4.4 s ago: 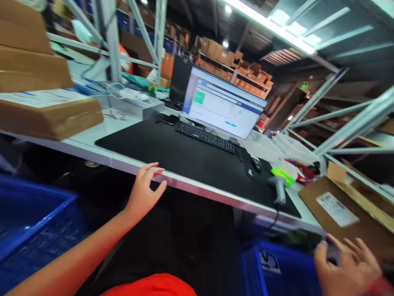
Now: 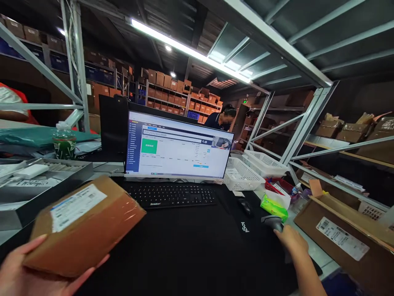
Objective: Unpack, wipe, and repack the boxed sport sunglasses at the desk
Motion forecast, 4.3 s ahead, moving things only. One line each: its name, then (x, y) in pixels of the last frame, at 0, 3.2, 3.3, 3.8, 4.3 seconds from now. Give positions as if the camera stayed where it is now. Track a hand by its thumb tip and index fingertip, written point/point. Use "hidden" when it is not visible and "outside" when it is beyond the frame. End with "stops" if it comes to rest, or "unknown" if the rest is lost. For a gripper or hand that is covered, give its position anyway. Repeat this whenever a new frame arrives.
taped brown cardboard parcel: hidden hidden hidden (115, 256) (134, 248)
black utility knife: hidden (226, 200) (226, 200) (222, 199) (228, 188)

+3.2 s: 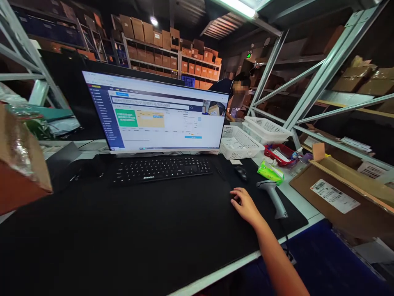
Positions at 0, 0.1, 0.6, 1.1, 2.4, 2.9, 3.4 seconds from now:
taped brown cardboard parcel: hidden hidden (101, 230) (116, 224) (117, 220) (120, 220) (112, 225)
black utility knife: (219, 169) (219, 169) (216, 169) (220, 158) (165, 195) (159, 176) (158, 183)
right hand: (232, 201)/(228, 194) (230, 199)/(227, 188) (213, 172)/(215, 166) (218, 166)/(218, 163) (193, 186)/(177, 193) (153, 193)/(157, 175) (144, 202)/(150, 179)

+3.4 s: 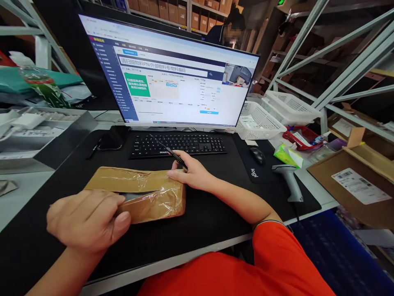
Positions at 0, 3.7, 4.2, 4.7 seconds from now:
taped brown cardboard parcel: (139, 194) (146, 202) (146, 203) (132, 205)
black utility knife: (177, 159) (198, 212) (207, 191) (208, 168)
left hand: (125, 207)/(122, 203) (126, 189)/(115, 199) (126, 193)/(113, 202) (102, 215)/(90, 215)
right hand: (165, 176)/(168, 153) (211, 204)/(196, 208) (221, 185)/(204, 185) (202, 184)/(202, 165)

